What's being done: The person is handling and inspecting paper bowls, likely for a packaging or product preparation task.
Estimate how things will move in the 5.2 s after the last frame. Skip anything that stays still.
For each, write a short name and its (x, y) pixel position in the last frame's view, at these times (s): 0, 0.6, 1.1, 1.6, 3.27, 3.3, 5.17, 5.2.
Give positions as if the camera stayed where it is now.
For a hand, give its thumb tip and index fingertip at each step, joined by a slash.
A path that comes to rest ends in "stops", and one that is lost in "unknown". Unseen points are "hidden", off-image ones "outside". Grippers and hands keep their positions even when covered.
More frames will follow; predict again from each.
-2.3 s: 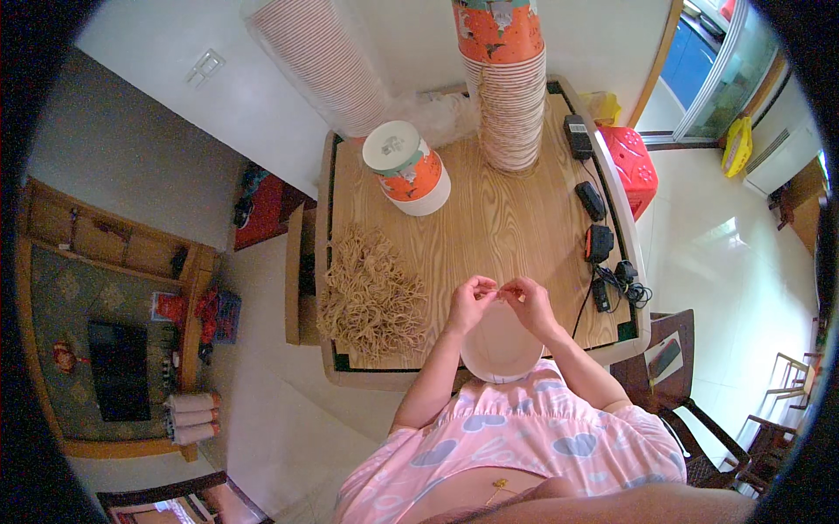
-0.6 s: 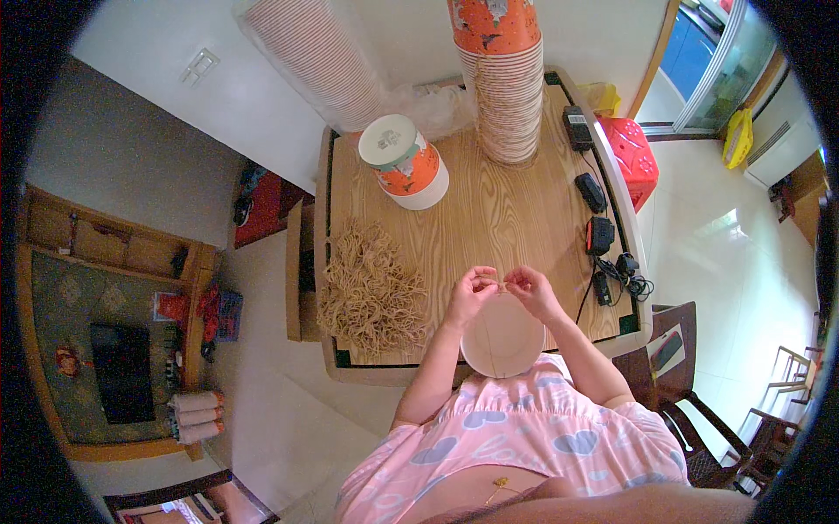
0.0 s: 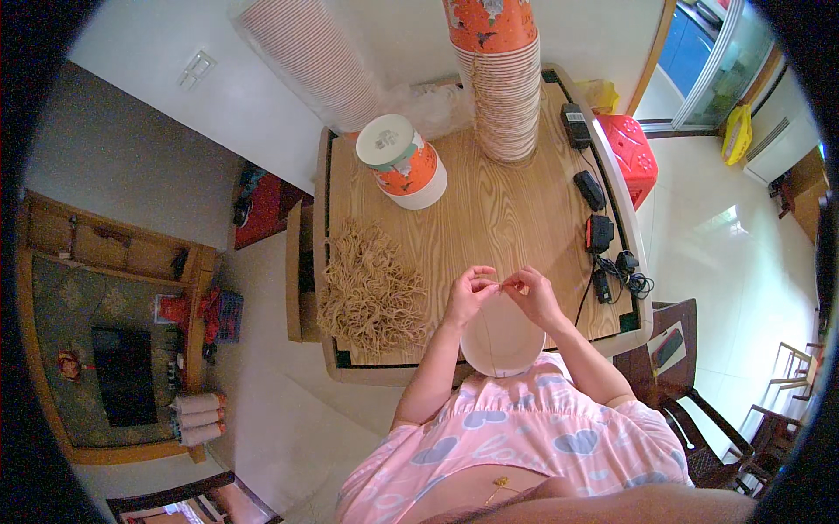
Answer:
right hand: (509, 289)/(509, 287) (505, 283)/(506, 283) (496, 276)/(498, 278) (493, 288)/(500, 281) (500, 283)/(503, 283) stops

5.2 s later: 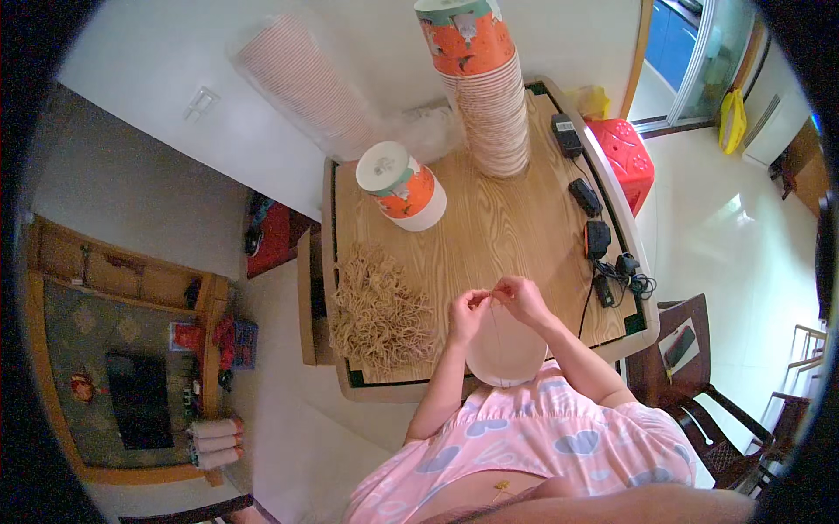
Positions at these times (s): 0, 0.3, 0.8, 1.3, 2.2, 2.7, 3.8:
left hand: (485, 294)/(487, 291) (484, 295)/(484, 295) (487, 295)/(489, 292) (486, 296)/(480, 281) (486, 282)/(485, 284) (486, 287)/(485, 288) (473, 293)/(469, 289)

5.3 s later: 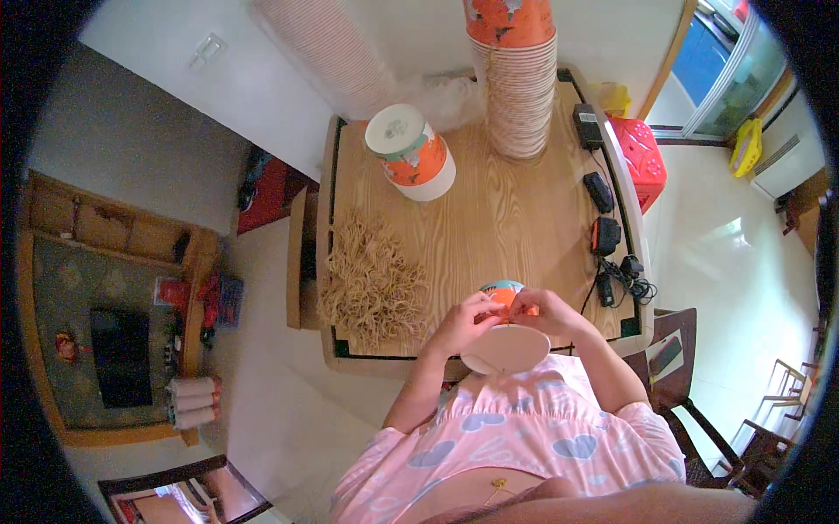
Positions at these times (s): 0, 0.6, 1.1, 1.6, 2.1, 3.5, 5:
orange and green paper bowl: (505, 330) (504, 329) (503, 328) (506, 318) (510, 317) outside outside
piece of tan twine: (505, 316) (504, 316) (503, 316) (491, 274) (496, 273) hidden hidden
left hand: (498, 318)/(500, 309) (493, 317)/(494, 311) (492, 312)/(494, 308) (452, 279)/(451, 271) (493, 267)/(491, 265) (478, 270)/(468, 261) (482, 278)/(472, 265)
right hand: (516, 322)/(515, 316) (515, 325)/(515, 314) (512, 324)/(509, 314) (539, 290)/(535, 279) (502, 279)/(502, 258) unknown

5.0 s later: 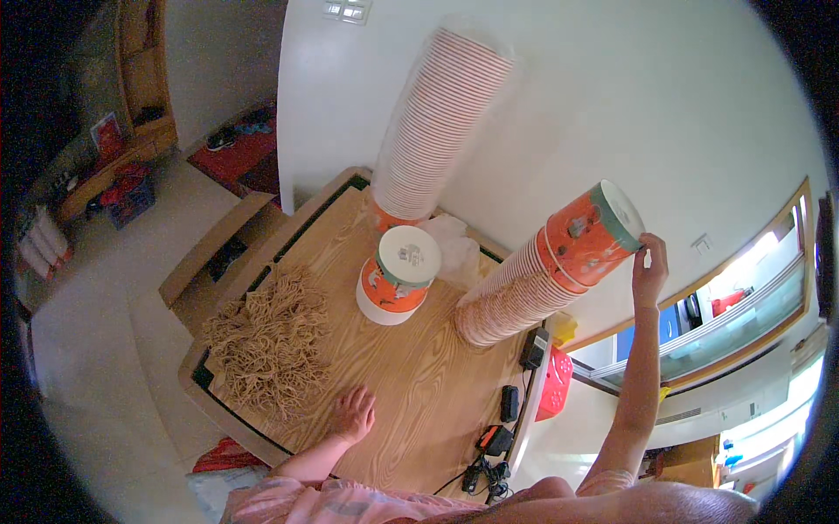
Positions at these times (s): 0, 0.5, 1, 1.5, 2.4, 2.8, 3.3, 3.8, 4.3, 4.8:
orange and green paper bowl: (400, 270) (400, 270) (400, 270) (400, 270) (403, 278) (402, 275) (398, 268) (391, 314) (356, 476) (363, 442)
left hand: (373, 413)/(372, 398) (373, 414)/(373, 399) (370, 412)/(368, 397) (369, 410)/(367, 398) (364, 273)/(364, 271) (357, 275)/(354, 277) (354, 267)/(352, 271) (348, 274)/(355, 274) (319, 393)/(332, 378) (286, 392)/(287, 383)
right hand: (646, 248)/(645, 239) (639, 255)/(639, 243) (622, 281)/(631, 261) (558, 328)/(559, 317) (437, 307)/(435, 303) (429, 301)/(427, 302) (429, 297)/(423, 303) (467, 311)/(462, 307) (441, 447)/(437, 440) (406, 458)/(407, 453)

